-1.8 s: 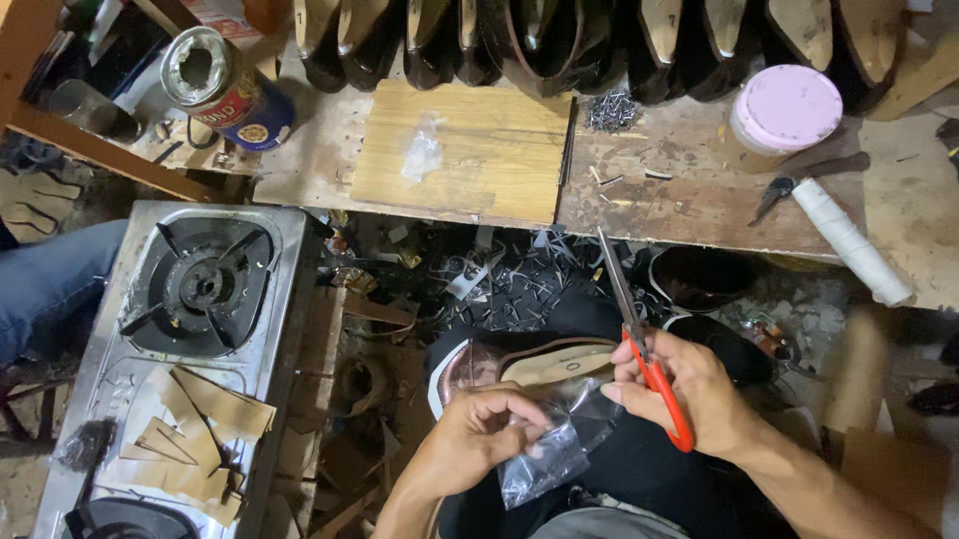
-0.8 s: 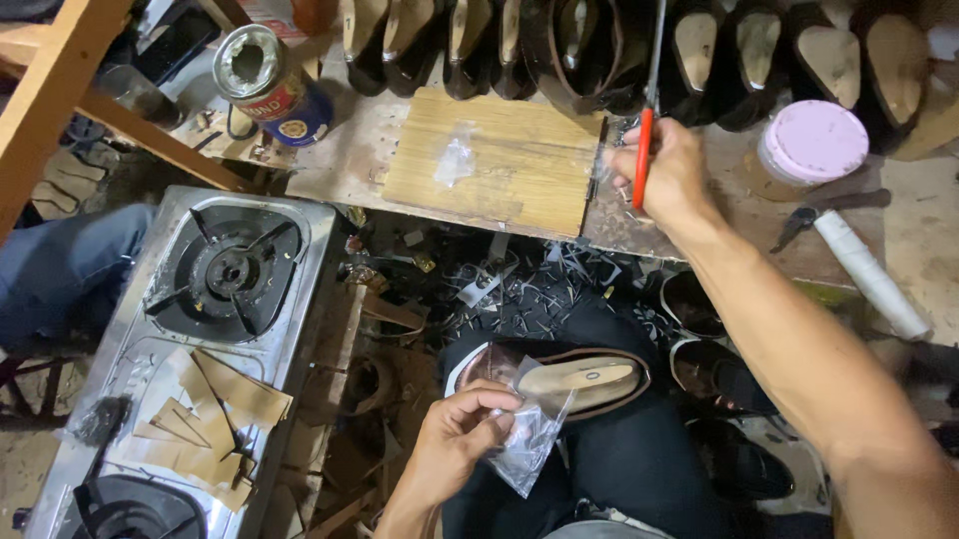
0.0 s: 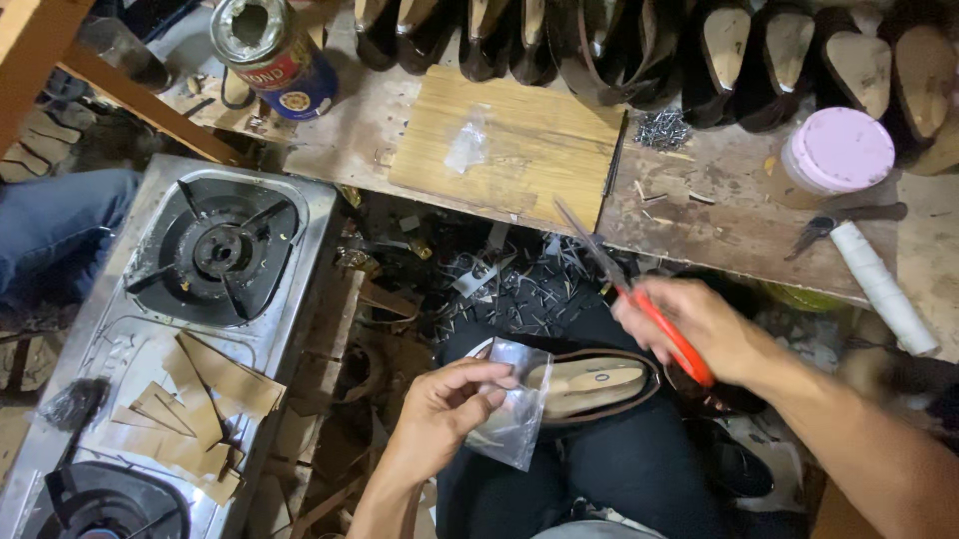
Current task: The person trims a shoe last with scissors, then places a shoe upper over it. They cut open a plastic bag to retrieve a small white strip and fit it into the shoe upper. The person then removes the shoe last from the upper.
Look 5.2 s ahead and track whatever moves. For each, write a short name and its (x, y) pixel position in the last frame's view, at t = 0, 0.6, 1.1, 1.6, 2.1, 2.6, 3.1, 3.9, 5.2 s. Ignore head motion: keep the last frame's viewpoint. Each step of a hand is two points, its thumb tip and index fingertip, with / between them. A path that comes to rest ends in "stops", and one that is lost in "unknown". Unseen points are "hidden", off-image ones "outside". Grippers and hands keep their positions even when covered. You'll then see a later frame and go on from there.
red-handled scissors: (637, 296) (666, 450) (654, 459) (647, 459) (647, 462) (644, 462) (649, 466) (632, 506) (644, 320)
clear plastic bag: (512, 407) (540, 437) (537, 447) (550, 458) (560, 467) (568, 468) (566, 471) (480, 201) (572, 364)
left hand: (498, 396)/(510, 373) (525, 421)/(546, 376) (516, 430)/(542, 385) (523, 444)/(554, 390) (538, 450)/(566, 397) (546, 449)/(577, 402) (547, 456)/(577, 404) (461, 200)/(454, 151) (559, 377)/(547, 313)
right hand: (628, 317)/(625, 324) (668, 495)/(686, 467) (658, 505)/(676, 481) (649, 508)/(666, 473) (651, 512)/(665, 478) (655, 510)/(665, 479) (657, 504)/(666, 489) (643, 532)/(646, 515) (602, 350)/(616, 324)

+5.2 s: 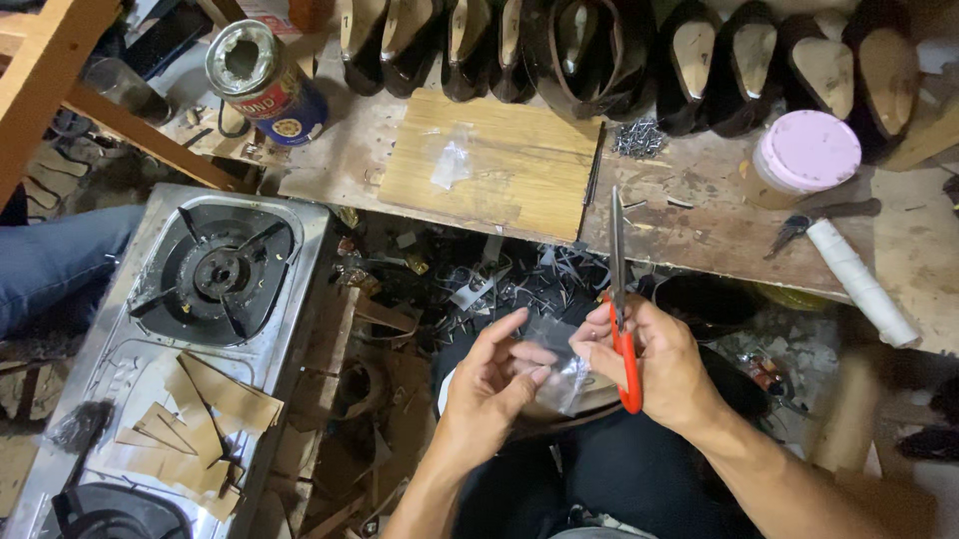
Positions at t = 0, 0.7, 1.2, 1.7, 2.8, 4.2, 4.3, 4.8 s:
red-handled scissors: (622, 317) (621, 336) (655, 431) (641, 450) (642, 464) (653, 452) (653, 456) (668, 434)
clear plastic bag: (554, 364) (564, 384) (517, 375) (547, 410) (564, 438) (510, 346) (483, 280) (490, 237)
left hand: (542, 378)/(528, 314) (547, 394)/(558, 379) (500, 386)/(511, 349) (529, 412)/(545, 372) (548, 442)/(565, 384) (487, 345)/(495, 296) (463, 279)/(460, 234) (472, 238)/(456, 184)
right hand: (583, 349)/(596, 322) (585, 369)/(598, 336) (652, 476)/(649, 440) (637, 501)/(663, 469) (651, 506)/(658, 490) (657, 499)/(667, 477) (657, 498)/(668, 482) (655, 482)/(670, 454)

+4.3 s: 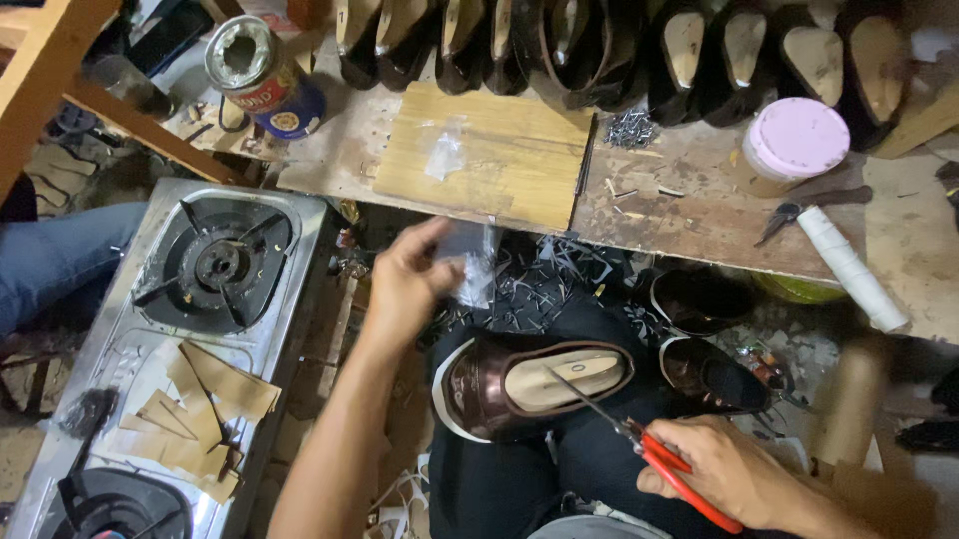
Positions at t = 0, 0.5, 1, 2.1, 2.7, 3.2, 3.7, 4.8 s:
red-handled scissors: (640, 437) (654, 419) (616, 336) (628, 429) (630, 438) (627, 446) (640, 422) (677, 310)
clear plastic bag: (472, 265) (478, 224) (566, 389) (541, 374) (546, 385) (566, 408) (502, 312) (433, 152)
left hand: (453, 263)/(449, 219) (462, 223)/(446, 170) (553, 395)/(550, 347) (510, 388)/(536, 341) (519, 398)/(540, 356) (536, 425)/(557, 367) (476, 312)/(481, 290) (436, 242)/(419, 206)
right hand: (644, 478)/(655, 462) (643, 463)/(659, 436) (591, 384)/(593, 347) (634, 477)/(653, 447) (638, 479)/(639, 462) (633, 486)/(636, 466) (644, 463)/(636, 438) (669, 329)/(691, 321)

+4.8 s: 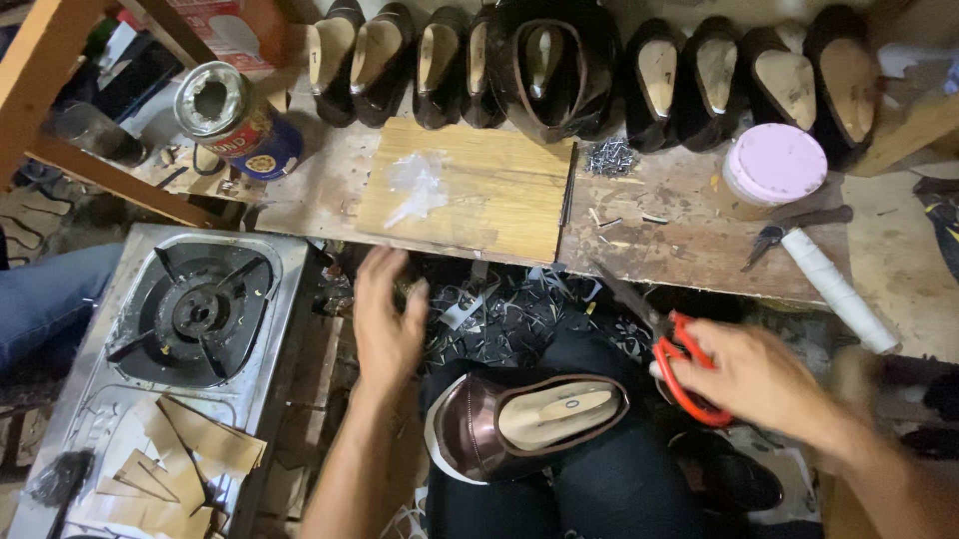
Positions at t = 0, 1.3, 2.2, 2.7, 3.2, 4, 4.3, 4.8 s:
red-handled scissors: (668, 338) (653, 241) stops
small clear plastic strip: hidden hidden hidden (398, 170) (390, 171) (499, 450) (511, 464) (532, 484)
brown shoe upper with white edge: (487, 427) (489, 450) (486, 422) stops
wooden shoe last: (557, 413) (556, 439) (552, 430) stops
left hand: (420, 285)/(401, 250) (442, 444)/(442, 446) outside/(410, 523) unknown
right hand: (662, 364)/(683, 354) (608, 443)/(592, 380) (517, 301)/(515, 273) (392, 213)/(388, 200) (387, 168)/(389, 174) (513, 477)/(498, 431) (520, 464)/(509, 440) (536, 480)/(533, 474)

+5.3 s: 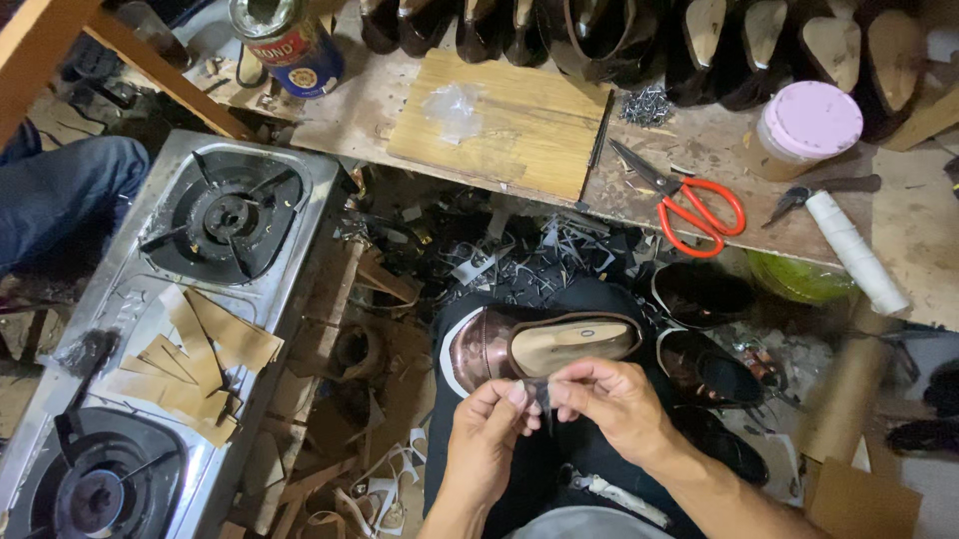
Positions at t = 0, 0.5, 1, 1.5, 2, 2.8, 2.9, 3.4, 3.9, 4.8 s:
small clear plastic strip: (538, 395) (645, 331) (674, 331) (664, 346) (655, 340) hidden hidden hidden hidden hidden
brown shoe upper with white edge: (499, 349) (505, 359) (573, 377) (566, 382) (546, 380) (513, 369) (502, 366) (500, 369) (496, 369) (490, 376)
wooden shoe last: (571, 343) (571, 343) (571, 343) (571, 343) (571, 343) (571, 343) (564, 351) (568, 356) (563, 353) (567, 377)
left hand: (517, 392)/(529, 399) (470, 361)/(444, 355) (528, 391)/(524, 385) (520, 395)/(518, 388) (493, 391)/(492, 383) (448, 368)/(453, 368) (445, 362)/(448, 363) (443, 367)/(447, 370) (448, 371)/(444, 374) (427, 393)/(426, 397)
right hand: (558, 392)/(550, 385) (667, 327)/(668, 319) (691, 336)/(701, 336) (676, 337)/(688, 339) (665, 335)/(679, 334) (636, 328)/(645, 327) (630, 334)/(636, 332) (637, 369)/(635, 332) (630, 358)/(624, 334) (643, 378)/(636, 328)

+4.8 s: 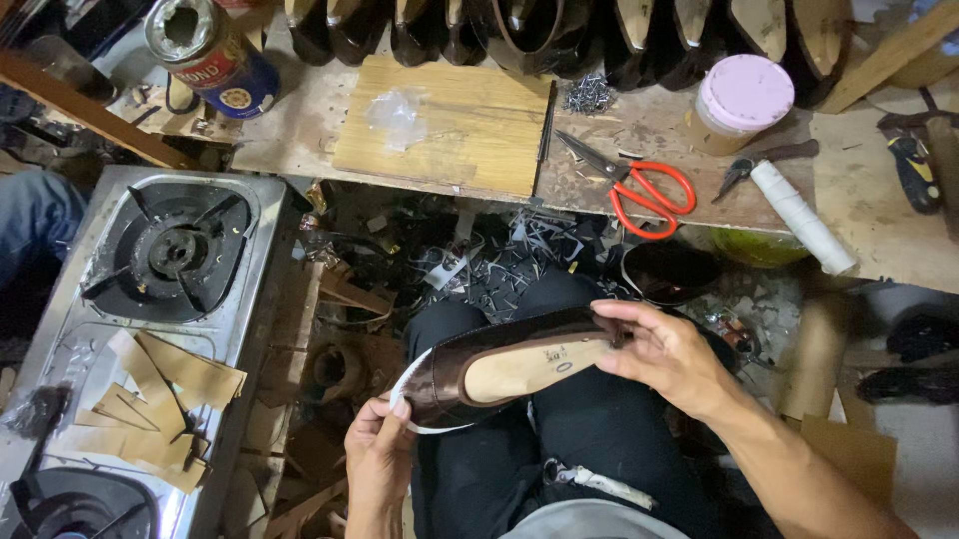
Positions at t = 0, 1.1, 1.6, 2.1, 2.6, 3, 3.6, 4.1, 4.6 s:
brown shoe upper with white edge: (462, 376) (459, 380) (471, 371) (490, 383) (505, 412) (472, 426) (495, 429) (540, 433) (612, 488)
wooden shoe last: (532, 368) (525, 381) (530, 344) (511, 333) (454, 448) (431, 477) (454, 474) (481, 503) (511, 517)
pliers with white-wrapped handles: (598, 482) (598, 482) (598, 482) (598, 482) (598, 482) (598, 482) (596, 486) (702, 415) (701, 503)
left hand: (399, 401)/(400, 406) (394, 400)/(394, 405) (409, 395)/(408, 404) (448, 413)/(454, 413) (503, 442)/(488, 383) (445, 417)/(449, 390) (469, 391)/(482, 387) (541, 430)/(525, 400) (626, 501)/(601, 454)
right hand: (608, 359)/(599, 310) (618, 384)/(589, 349) (609, 325)/(606, 294) (503, 415)/(487, 388) (527, 432)/(513, 389) (531, 433)/(527, 382) (615, 511)/(585, 462) (693, 475)/(691, 409) (746, 538)/(752, 531)

